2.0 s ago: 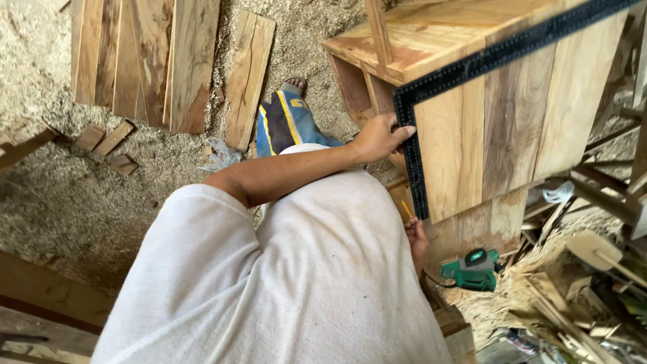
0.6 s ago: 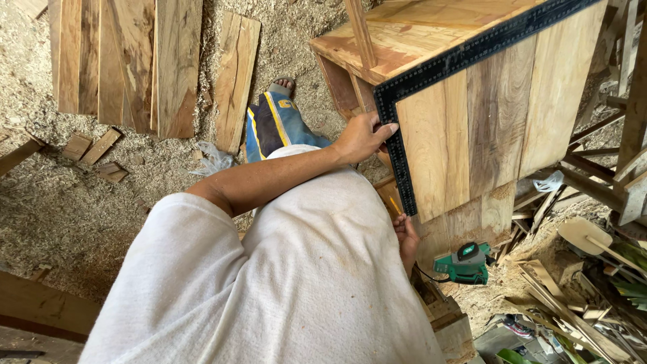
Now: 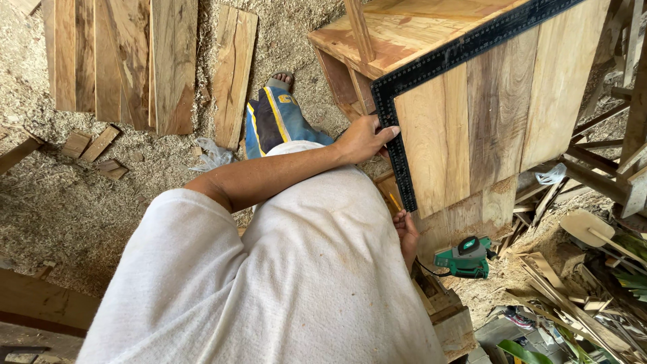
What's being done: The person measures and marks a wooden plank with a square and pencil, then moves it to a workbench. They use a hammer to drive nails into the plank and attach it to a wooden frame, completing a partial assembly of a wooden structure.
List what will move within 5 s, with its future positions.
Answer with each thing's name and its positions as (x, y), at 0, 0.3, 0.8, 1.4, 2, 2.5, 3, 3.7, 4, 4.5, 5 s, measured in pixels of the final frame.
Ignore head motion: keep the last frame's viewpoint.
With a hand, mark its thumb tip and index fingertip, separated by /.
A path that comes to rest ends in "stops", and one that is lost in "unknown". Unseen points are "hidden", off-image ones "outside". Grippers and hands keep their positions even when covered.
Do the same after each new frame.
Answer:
black L-shaped carpenter's square: (443, 59) (439, 58) (436, 59) (430, 62) (442, 58) (450, 55) (452, 52) (462, 44) stops
yellow pencil: (396, 204) (395, 204) (403, 163) (420, 73) (447, 38) (480, 23) (518, 1) outside outside outside (519, 32)
left hand: (398, 127)/(390, 138) (397, 127)/(391, 136) (394, 128)/(387, 137) (397, 129)/(390, 138) (400, 127)/(391, 137) (399, 126)/(397, 133) (399, 127)/(399, 134) (397, 126)/(398, 133) (397, 125)/(396, 133) (402, 123)/(400, 131) (404, 121)/(401, 127)
right hand: (410, 213)/(403, 212) (410, 212)/(401, 212) (409, 221)/(399, 220) (449, 61)/(437, 63) (463, 14)/(455, 22) outside/(496, 10) outside outside outside outside outside

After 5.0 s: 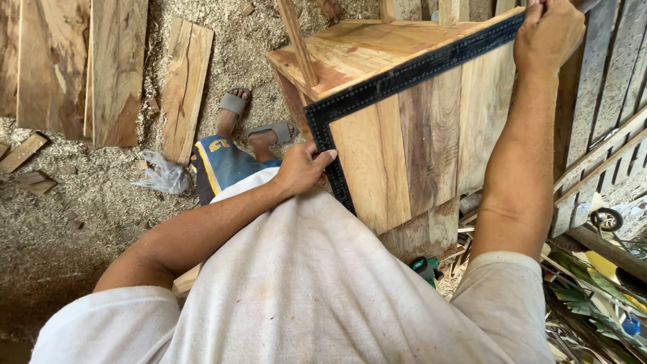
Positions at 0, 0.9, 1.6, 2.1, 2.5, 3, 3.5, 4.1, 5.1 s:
black L-shaped carpenter's square: (374, 89) (369, 9) outside outside (323, 23) (307, 38) stops
yellow pencil: (425, 84) (391, 158) (363, 247) outside outside hidden hidden hidden hidden
light tan wooden plank: (374, 163) (374, 163) (374, 163) (374, 163) (374, 163) (374, 163) (351, 175) (360, 172) (404, 154)
left hand: (334, 152)/(333, 157) (304, 76)/(309, 82) outside outside/(279, 1) (291, 49)/(290, 44) (292, 150)/(293, 144) (332, 168)/(327, 171) (334, 173)/(332, 167) (390, 155)/(388, 146)
right hand: (541, 5)/(538, 6) (418, 153)/(403, 148) (381, 257)/(372, 249) outside outside outside unknown

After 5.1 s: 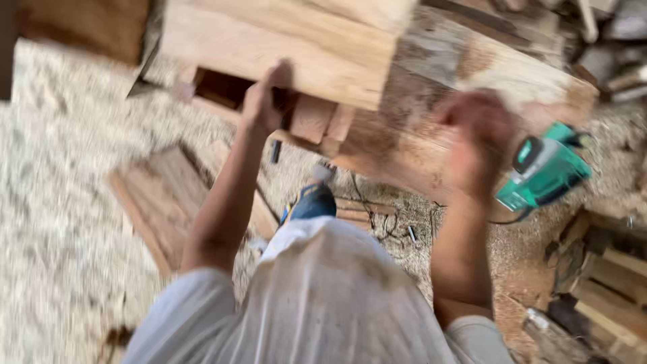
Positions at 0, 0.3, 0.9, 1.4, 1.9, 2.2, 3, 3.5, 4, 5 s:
yellow pencil: hidden hidden (316, 58) (312, 42) (342, 11) outside (423, 2) (517, 59) (489, 146) (451, 264)
light tan wooden plank: (278, 51) (289, 66) (281, 53) (244, 95) (262, 71) (267, 70) (285, 45) (284, 68) (328, 125) (406, 216)
dark brown streaked wooden plank: hidden hidden (345, 15) (273, 29) (282, 13) (288, 13) outside (319, 38) (367, 98) (444, 202)
wide pale wooden plank: outside outside outside outside outside outside outside (391, 10) (415, 100) (479, 218)
left hand: (276, 66)/(288, 64) (280, 69)/(286, 64) (286, 73)/(297, 71) (262, 123)/(272, 121) (271, 103)/(279, 101) (275, 98)/(282, 96) (275, 52)/(283, 47) (266, 93)/(277, 88) (296, 134)/(306, 130) (388, 224)/(395, 233)
right hand: (471, 126)/(468, 118) (452, 267)/(441, 234) (331, 76)/(333, 74) (325, 55)/(323, 56) outside outside/(361, 6) outside/(409, 20) (496, 54)/(492, 56) (476, 180)/(475, 167) (441, 267)/(433, 262)

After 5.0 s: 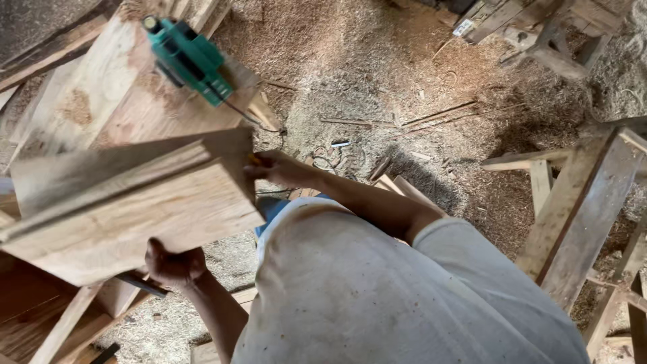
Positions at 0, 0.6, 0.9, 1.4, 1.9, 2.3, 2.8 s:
yellow pencil: (256, 161) (415, 125) (459, 118) (497, 102) (581, 64) hidden hidden
light tan wooden plank: (136, 222) (340, 27) (447, 11) (534, 0) outside outside outside
dark brown streaked wooden plank: (116, 188) (363, 7) (478, 3) hidden hidden hidden hidden
wide pale wooden plank: (116, 167) outside outside outside outside outside outside
left hand: (148, 238)/(156, 234) (323, 56)/(328, 50) (425, 6)/(429, 13) outside/(526, 7) outside/(605, 1) (598, 3)/(583, 4) outside
right hand: (249, 175)/(255, 176) (399, 129)/(397, 124) (443, 115)/(442, 116) (484, 93)/(483, 97) (570, 50)/(569, 55) (561, 40)/(560, 45) (499, 20)/(503, 21)

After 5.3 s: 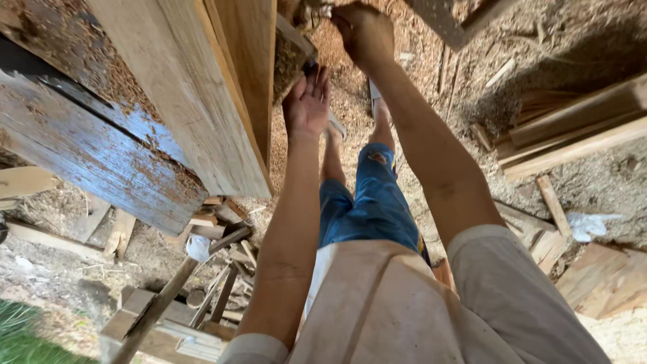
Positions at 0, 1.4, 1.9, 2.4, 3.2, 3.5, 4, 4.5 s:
light tan wooden plank: (182, 81) (182, 81) (182, 81) (182, 81) (183, 88) (151, 212) (106, 195) (96, 170)
left hand: (299, 66)/(310, 53) (353, 170)/(355, 156) (325, 206)/(324, 196) (324, 202)/(325, 192) (214, 178)/(201, 165) (153, 245)/(162, 227) (115, 216)/(87, 204) (136, 198)/(83, 189)
right hand: outside outside (323, 1)/(324, 8) (318, 4)/(318, 5) (265, 158)/(279, 155) (208, 241)/(210, 226) (165, 197)/(133, 175) (151, 174)/(114, 149)

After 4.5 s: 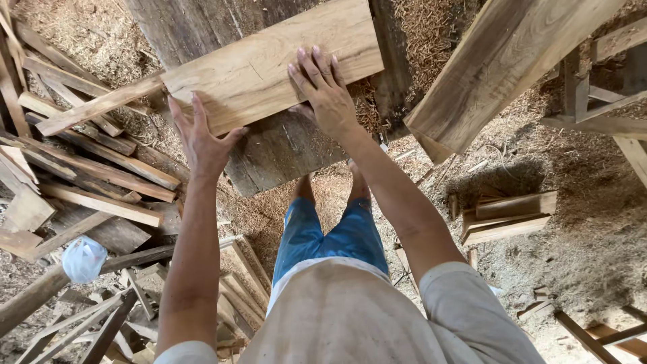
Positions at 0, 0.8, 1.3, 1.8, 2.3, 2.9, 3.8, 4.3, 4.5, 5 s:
light tan wooden plank: (273, 65) (268, 53) (259, 45) (253, 35) (259, 42) (247, 22) (251, 37) (244, 20) (240, 14) outside
left hand: (253, 124)/(188, 77) (250, 111)/(181, 60) (242, 98)/(172, 43) (236, 88)/(163, 28) (240, 96)/(171, 44) (231, 76)/(156, 16) (239, 89)/(164, 35) (230, 69)/(152, 13) (226, 64)/(147, 5) (211, 42)/outside
right hand: (287, 107)/(288, 58) (282, 97)/(282, 44) (273, 89)/(276, 32) (272, 80)/(271, 22) (278, 87)/(279, 31) (267, 70)/(266, 8) (275, 81)/(273, 24) (268, 65)/(265, 3) (265, 58)/outside (257, 35)/outside

